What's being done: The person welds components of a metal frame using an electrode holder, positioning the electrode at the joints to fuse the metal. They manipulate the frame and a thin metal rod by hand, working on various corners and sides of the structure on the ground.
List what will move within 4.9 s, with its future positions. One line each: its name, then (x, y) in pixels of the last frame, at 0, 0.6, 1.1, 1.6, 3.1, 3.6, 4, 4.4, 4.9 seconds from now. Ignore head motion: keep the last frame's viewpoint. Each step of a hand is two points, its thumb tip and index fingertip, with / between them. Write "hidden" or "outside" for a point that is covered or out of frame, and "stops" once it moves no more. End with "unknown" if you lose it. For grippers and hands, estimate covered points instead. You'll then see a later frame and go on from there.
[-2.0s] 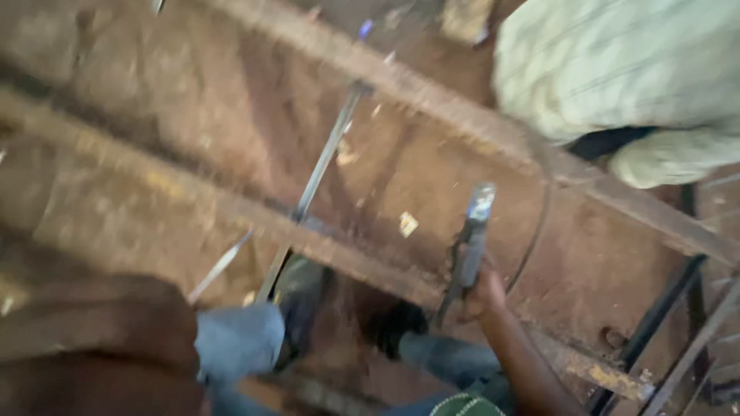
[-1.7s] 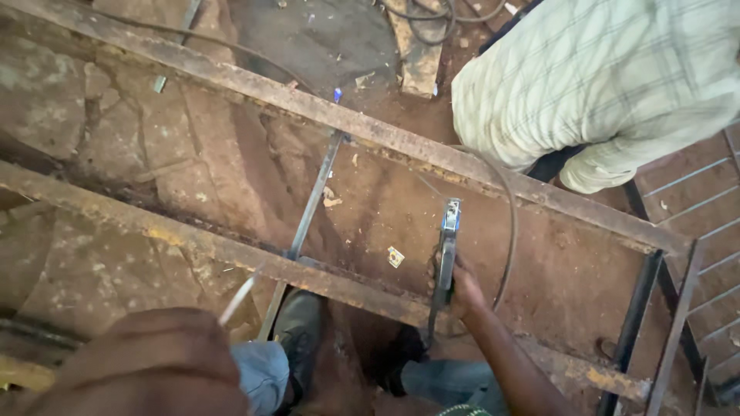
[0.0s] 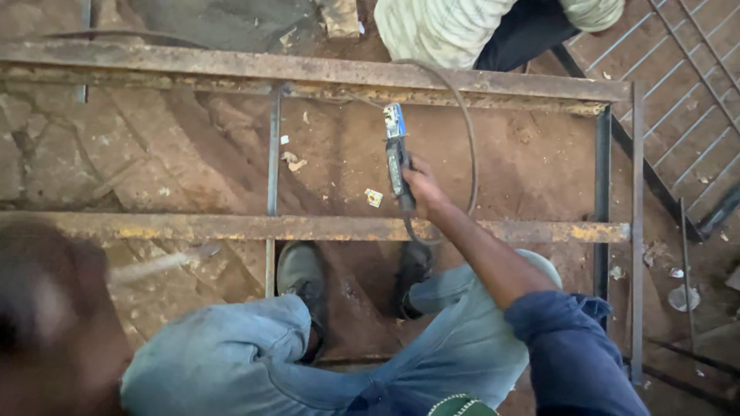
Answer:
black and blue electrode holder: (398, 156) (395, 151) (394, 153) (325, 160) (317, 135) (302, 134) (305, 128) (303, 117) hidden
long gray welding electrode rod: (145, 269) (51, 120) (111, 18) (152, 78) (188, 85) (188, 94) (205, 94) (216, 96) (213, 104)
left hand: outside/(9, 229) (51, 110)/(59, 105) (140, 70)/(123, 65) (160, 86)/(152, 80) (192, 106)/(187, 100) (187, 105)/(181, 100) (194, 115)/(191, 110) (202, 113)/(203, 104) (202, 112)/(204, 106)
right hand: (399, 168)/(394, 161) (395, 164)/(392, 160) (396, 160)/(392, 152) (330, 166)/(321, 169) (314, 145)/(313, 137) (302, 150)/(309, 127) (306, 144)/(312, 123) (308, 137)/(312, 117) unknown

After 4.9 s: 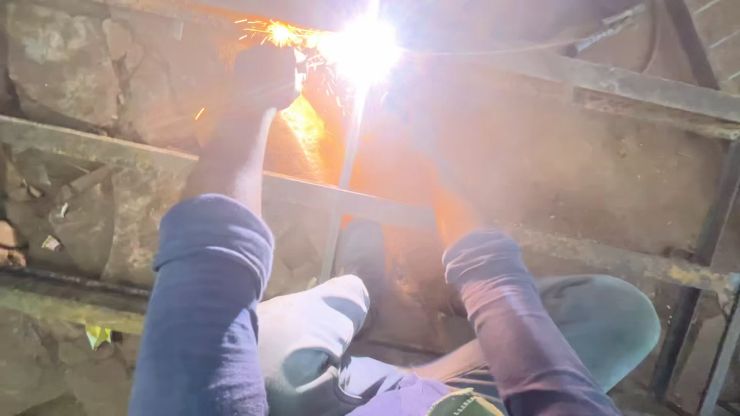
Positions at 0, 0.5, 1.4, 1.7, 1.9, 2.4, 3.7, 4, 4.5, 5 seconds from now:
long gray welding electrode rod: (306, 63) (303, 72) hidden hidden hidden hidden hidden (315, 75) stops
left hand: (295, 70)/(297, 63) (301, 72)/(300, 75) (296, 91)/(295, 94) (295, 92)/(294, 96) (295, 85)/(296, 88) (296, 98)/(300, 91) stops

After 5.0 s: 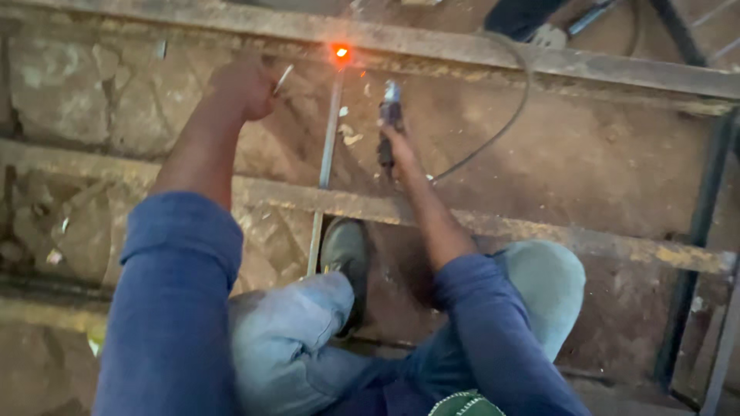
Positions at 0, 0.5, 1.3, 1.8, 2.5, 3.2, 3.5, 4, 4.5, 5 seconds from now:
black and blue electrode holder: (390, 119) (376, 100) (374, 117) (372, 102) (369, 103) (367, 106) (366, 103) stops
long gray welding electrode rod: (281, 80) (281, 92) hidden hidden hidden hidden (283, 98) stops
right hand: (380, 121)/(383, 126) (368, 105)/(370, 107) (364, 105)/(369, 90) (367, 113)/(376, 85) (361, 111)/(369, 94) (360, 114)/(366, 100) (360, 112)/(366, 101) (364, 111)/(368, 106) (366, 104)/(364, 100) (364, 103)/(371, 89)

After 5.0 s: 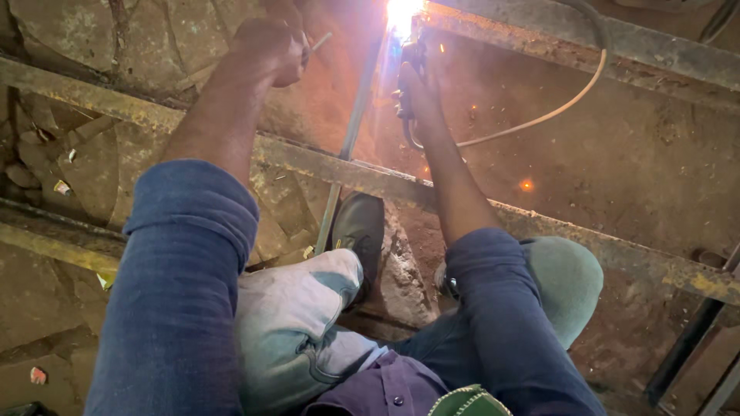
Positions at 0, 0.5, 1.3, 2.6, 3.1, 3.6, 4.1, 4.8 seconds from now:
black and blue electrode holder: (410, 62) (410, 69) (411, 66) (416, 70) (505, 133) outside (721, 328) (739, 327)
long gray welding electrode rod: (316, 45) hidden hidden outside outside (568, 87) outside (705, 260)
left hand: (292, 62)/(297, 54) (290, 56)/(291, 46) (314, 54)/(310, 41) (303, 21)/outside (362, 4)/outside (587, 107)/(578, 98) outside (711, 278)/outside
right hand: (405, 67)/(415, 51) (405, 76)/(414, 61) (408, 73)/(415, 59) (405, 84)/(401, 92) (542, 148)/(494, 139) outside (681, 340)/(739, 338) (702, 332)/outside

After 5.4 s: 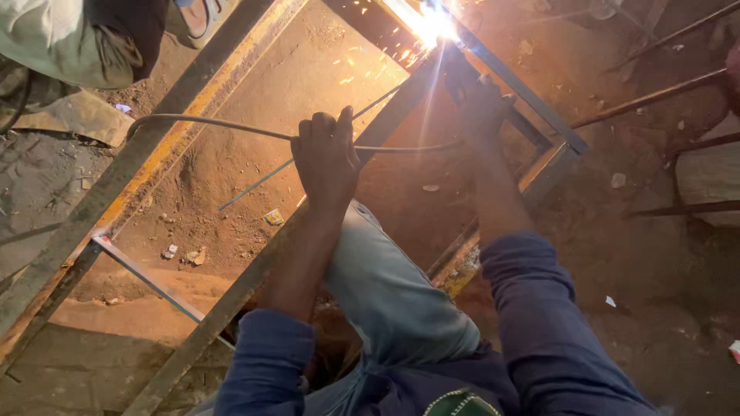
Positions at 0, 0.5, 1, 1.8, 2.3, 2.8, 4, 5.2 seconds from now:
black and blue electrode holder: (459, 72) (459, 71) (463, 70) (470, 42) (281, 154) (276, 176) (252, 204) (333, 80)
long gray welding electrode rod: (321, 142) (310, 153) (312, 157) outside (27, 234) (30, 222) (37, 224) outside
left hand: (350, 133)/(348, 109) (343, 140)/(343, 114) (347, 141)/(345, 118) (43, 168)/(37, 167) (68, 188)/(62, 191) (96, 188)/(80, 187) outside (91, 61)/(155, 56)
right hand: (464, 98)/(468, 66) (461, 98)/(468, 70) (462, 85)/(469, 63) (468, 45)/(456, 45) (287, 161)/(273, 160) (283, 164)/(271, 193) (261, 199)/(254, 222) (338, 97)/(331, 93)

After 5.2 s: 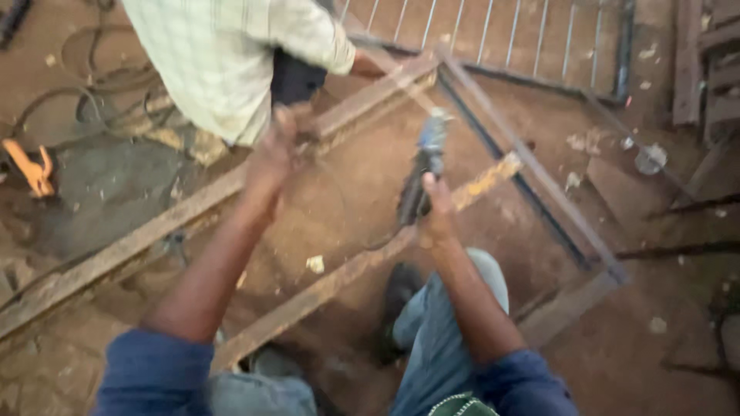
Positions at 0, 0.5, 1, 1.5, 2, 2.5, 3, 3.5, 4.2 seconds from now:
black and blue electrode holder: (423, 168) (487, 105) (490, 102) (491, 111) (486, 119) (506, 117) (478, 122) (479, 120) (476, 106)
long gray welding electrode rod: (391, 74) (482, 30) (487, 30) (481, 51) (467, 71) (486, 62) (462, 57) (458, 63) (451, 53)
left hand: (280, 116)/(310, 122) (453, 87)/(439, 107) (455, 100)/(441, 111) (457, 96)/(437, 109) (446, 97)/(423, 113) (440, 97)/(426, 102) (456, 73)/(442, 62) (414, 108)/(395, 81) (402, 130)/(388, 107)
right hand: (425, 180)/(417, 176) (462, 124)/(490, 107) (460, 128)/(502, 104) (463, 130)/(498, 110) (464, 142)/(486, 119) (481, 144)/(507, 113) (464, 148)/(484, 126) (457, 146)/(492, 113) (452, 132)/(491, 97)

